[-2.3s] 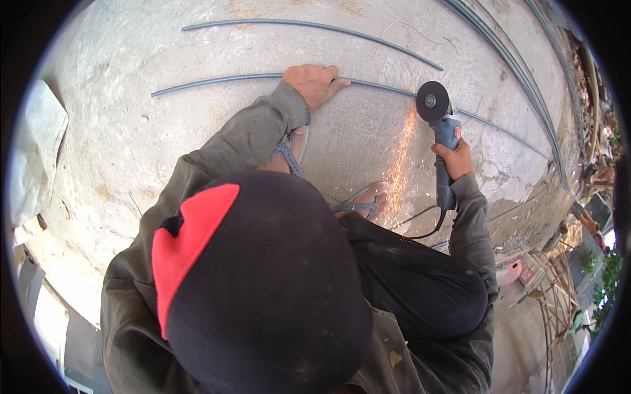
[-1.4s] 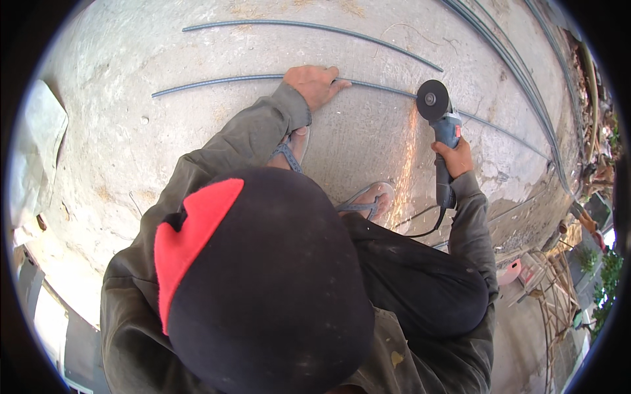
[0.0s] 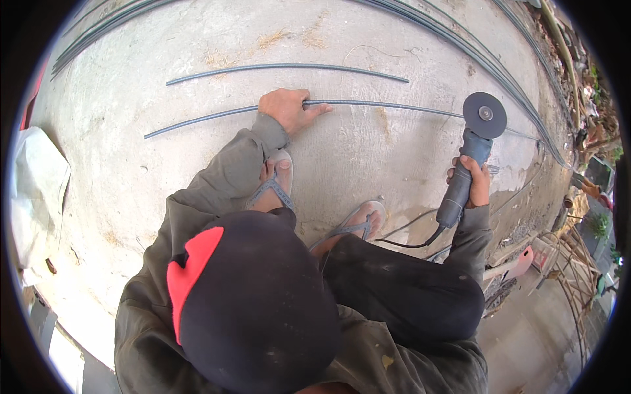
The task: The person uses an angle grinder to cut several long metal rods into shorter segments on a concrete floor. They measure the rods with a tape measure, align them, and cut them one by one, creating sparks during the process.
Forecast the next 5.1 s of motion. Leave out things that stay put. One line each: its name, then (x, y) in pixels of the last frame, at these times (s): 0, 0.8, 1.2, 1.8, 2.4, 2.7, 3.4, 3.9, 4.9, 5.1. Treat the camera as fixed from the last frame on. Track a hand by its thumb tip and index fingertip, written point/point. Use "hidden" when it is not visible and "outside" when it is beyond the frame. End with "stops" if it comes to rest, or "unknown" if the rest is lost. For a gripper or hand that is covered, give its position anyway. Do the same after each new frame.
angle grinder: (471, 158) (531, 255) (519, 259) (490, 332) outside outside outside (521, 306) (505, 215) (506, 230)
long bent steel rod: (449, 113) (511, 117) (517, 122) (493, 127) (493, 127) (493, 127) (493, 127) (493, 127) (497, 119) (498, 118)
short steel rod segment: hidden hidden hidden (425, 60) (423, 86) (429, 81) (289, 65) (302, 105) (338, 106) (336, 108)
left hand: (327, 109)/(303, 106) (358, 56)/(315, 58) (369, 72)/(326, 72) (437, 70)/(413, 57) (429, 95)/(422, 82) (428, 86)/(427, 80) (288, 67)/(288, 58) (335, 103)/(333, 91) (360, 103)/(371, 97) (364, 105)/(371, 101)
right hand: (463, 156)/(461, 153) (537, 248)/(534, 237) (528, 254)/(525, 243) (497, 329)/(494, 321) outside outside outside (507, 308)/(517, 311) (495, 219)/(506, 213) (494, 233)/(505, 228)

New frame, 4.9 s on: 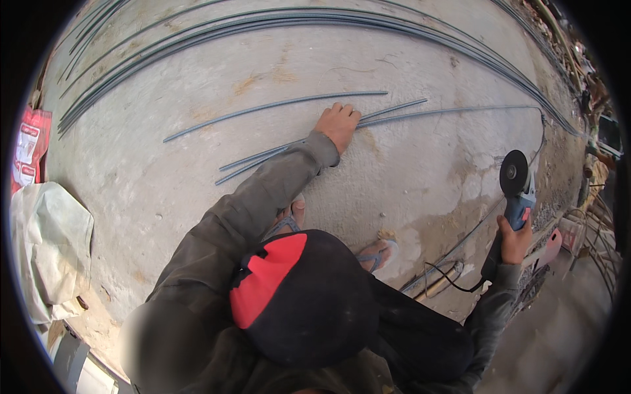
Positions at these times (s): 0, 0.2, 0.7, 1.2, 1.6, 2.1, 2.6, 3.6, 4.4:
angle grinder: (515, 212) (518, 227) (523, 233) (515, 219) (486, 177) (473, 155) (466, 144) (467, 140) (464, 137)
long bent steel rod: (493, 107) (494, 106) (485, 103) (501, 105) (494, 105) (496, 109) (509, 107) stops
left hand: (346, 125)/(356, 116) (350, 127)/(357, 121) (361, 128)/(361, 120) (370, 124)/(368, 120) (370, 132)/(371, 121) stops
right hand: (504, 218)/(516, 209) (505, 234)/(517, 225) (510, 238)/(525, 231) (502, 224)/(511, 219) (476, 187)/(481, 179) (468, 165)/(471, 159) (462, 152)/(465, 146) (463, 152)/(466, 145) (459, 148)/(463, 140)

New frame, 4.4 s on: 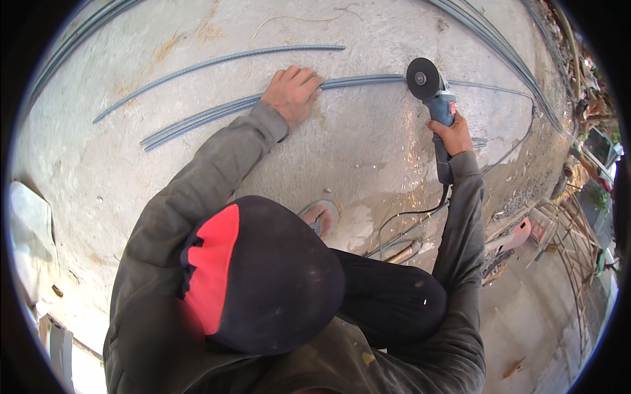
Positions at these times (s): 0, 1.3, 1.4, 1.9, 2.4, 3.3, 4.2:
angle grinder: (440, 111) (452, 146) (451, 138) (434, 124) stops
long bent steel rod: (498, 89) (511, 101) (514, 104) (506, 101) (504, 100) (494, 102) hidden
left hand: (316, 92)/(321, 80) (319, 106)/(317, 90) (312, 99)/(314, 81) (312, 109)/(325, 93) (315, 110)/(327, 95) (318, 107)/(330, 92) unknown
right hand: (431, 124)/(438, 114) (443, 161)/(452, 146) (443, 153)/(451, 137) (429, 138)/(435, 125) stops

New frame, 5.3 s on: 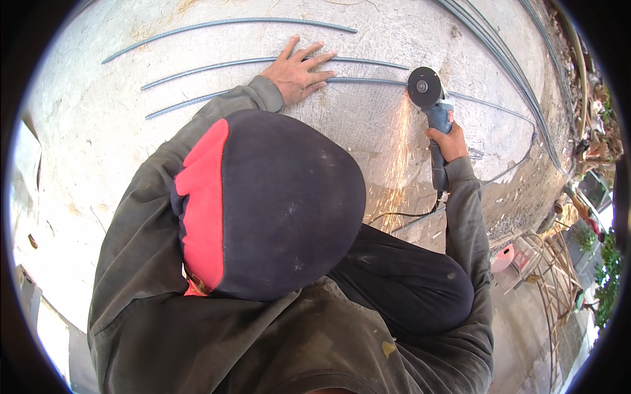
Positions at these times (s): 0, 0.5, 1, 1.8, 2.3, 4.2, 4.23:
short steel rod segment: (274, 59) (274, 59) (274, 59) (275, 59) (278, 59) (288, 57) (288, 58)

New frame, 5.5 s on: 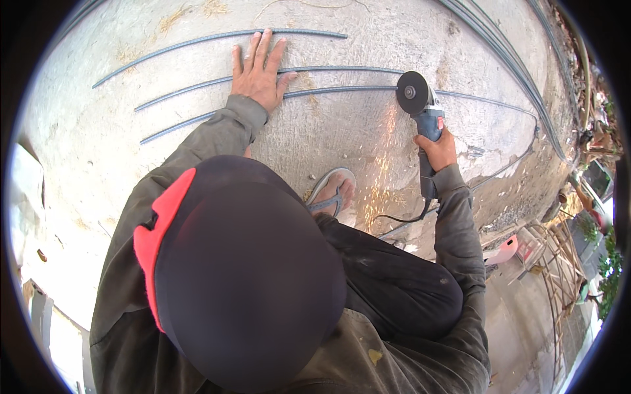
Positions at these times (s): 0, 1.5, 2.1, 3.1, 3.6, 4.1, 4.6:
angle grinder: (427, 124) (516, 248) (464, 343) outside outside outside outside
long bent steel rod: hidden (530, 124) (505, 130) (505, 130) (470, 203) (482, 217) (497, 158)
short steel rod segment: hidden hidden (304, 62) (349, 217) (357, 224) (388, 250) (372, 210)
right hand: (418, 138)/(427, 128) (518, 243)/(515, 237) (467, 341)/(462, 338) outside outside outside outside

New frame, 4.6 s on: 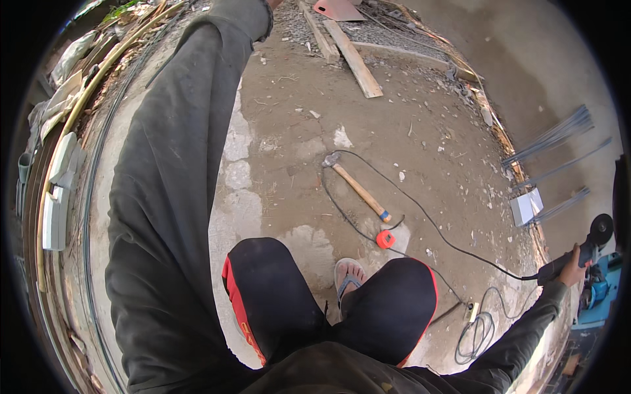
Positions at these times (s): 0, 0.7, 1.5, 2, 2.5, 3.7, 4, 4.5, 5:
angle grinder: (580, 256) (498, 116) (371, 75) (317, 86) (252, 92) (240, 125) (245, 121) (242, 122) (238, 132)
long bent steel rod: (204, 124) (157, 150) (192, 191) (194, 216) (182, 210) (194, 202) (195, 196) (194, 192) (195, 197)
short steel rod segment: (241, 251) (139, 346) (218, 364) (221, 342) (236, 337) (223, 337) (223, 335) (236, 328) (234, 331)
left hand: outside (111, 333)/(118, 319) (215, 349)/(212, 348) (226, 338)/(216, 335) (236, 332)/(230, 332) (222, 327)/(216, 325) (223, 326)/(217, 324) (234, 318)/(230, 315) (233, 321)/(226, 316)
right hand: (579, 245)/(580, 249) (489, 113)/(496, 111) (357, 83)/(373, 69) (301, 100)/(318, 78) (245, 105)/(256, 82) (233, 140)/(240, 115) (239, 137)/(245, 110) (239, 137)/(250, 131) (238, 147)/(247, 138)

